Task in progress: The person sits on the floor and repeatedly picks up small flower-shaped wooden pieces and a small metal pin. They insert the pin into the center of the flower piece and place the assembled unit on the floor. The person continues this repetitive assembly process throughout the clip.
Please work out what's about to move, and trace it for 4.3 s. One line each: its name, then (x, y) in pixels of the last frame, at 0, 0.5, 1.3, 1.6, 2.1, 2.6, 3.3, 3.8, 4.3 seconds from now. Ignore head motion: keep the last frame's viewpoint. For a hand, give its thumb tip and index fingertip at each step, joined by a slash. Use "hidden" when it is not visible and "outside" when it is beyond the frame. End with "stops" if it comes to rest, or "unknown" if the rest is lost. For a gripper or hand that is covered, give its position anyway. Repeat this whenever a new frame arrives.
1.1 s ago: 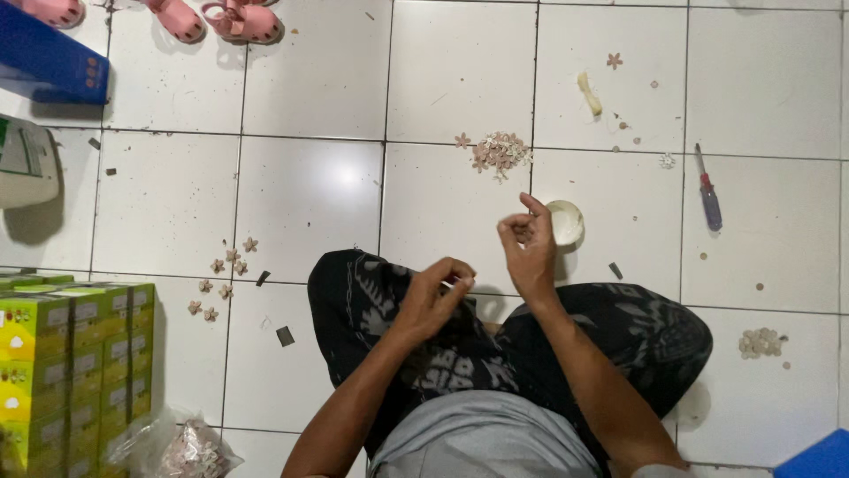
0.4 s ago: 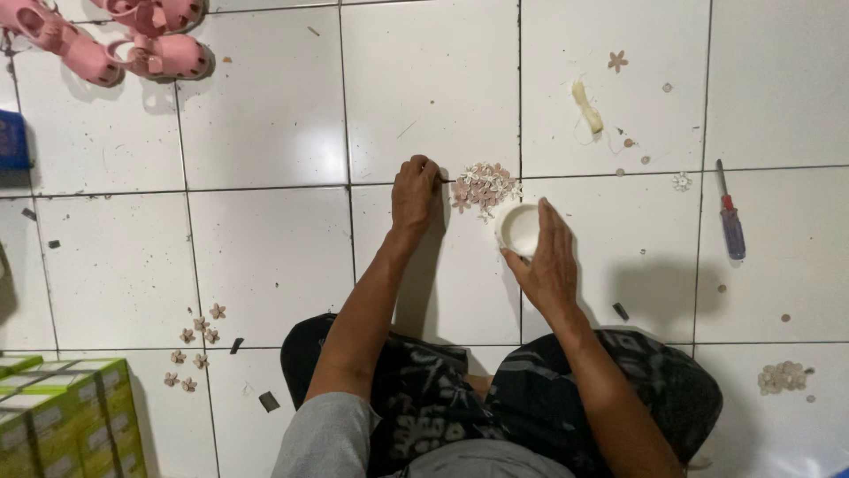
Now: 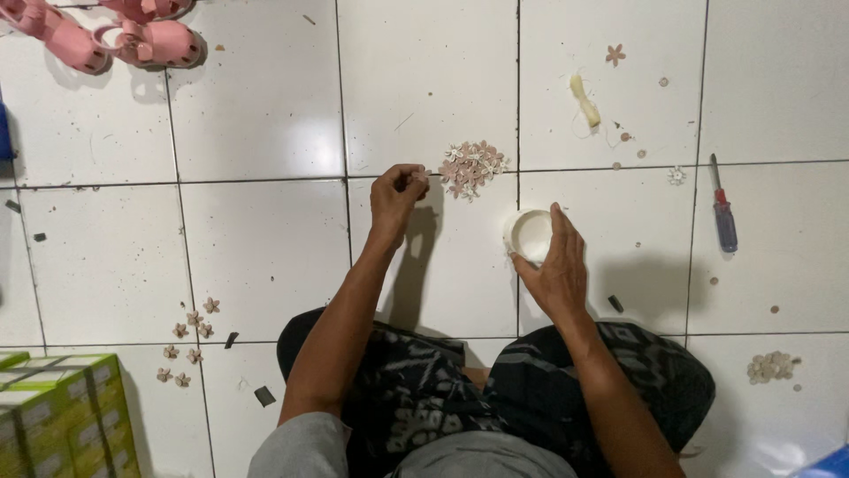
pink flower-shaped piece: (421, 175) (420, 258) (493, 302) (496, 318) (505, 335) (505, 335) (480, 303) (495, 310) (583, 335)
left hand: (424, 176)/(424, 170) (418, 250)/(424, 246) (481, 288)/(487, 282) (482, 296)/(496, 298) (487, 305)/(509, 296) (492, 314)/(511, 302) (464, 288)/(485, 287) (468, 293)/(487, 288) (541, 306)/(546, 311)
right hand: (512, 258)/(554, 204) (504, 249)/(524, 225) (500, 290)/(515, 253) (511, 306)/(526, 274) (509, 324)/(506, 325) (508, 326)/(505, 323) (542, 248)/(553, 228) (598, 292)/(618, 266) (770, 398)/(817, 411)

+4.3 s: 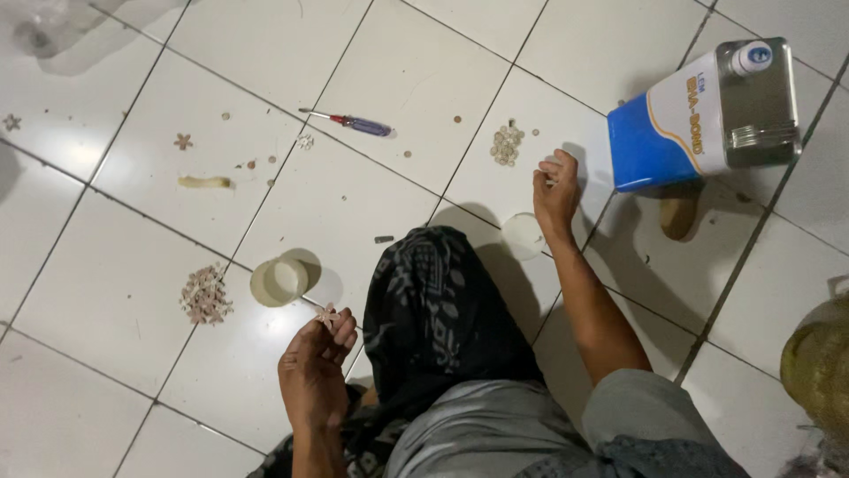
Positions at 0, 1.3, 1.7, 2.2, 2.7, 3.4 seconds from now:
pink flower-shaped piece: (328, 316) (328, 324) (295, 343) (279, 366) (283, 371) (299, 361)
small round metal pin: hidden (478, 159) (330, 294) (276, 375) (284, 370) (300, 362)
left hand: (311, 324)/(331, 314) (309, 332)/(331, 323) (279, 358)/(301, 338) (275, 372)/(291, 347) (274, 379)/(295, 356) (286, 377)/(304, 354)
right hand: (533, 161)/(554, 135) (478, 164)/(492, 124) (336, 291)/(317, 252) (283, 362)/(257, 337) (295, 368)/(258, 355) (302, 348)/(281, 311)

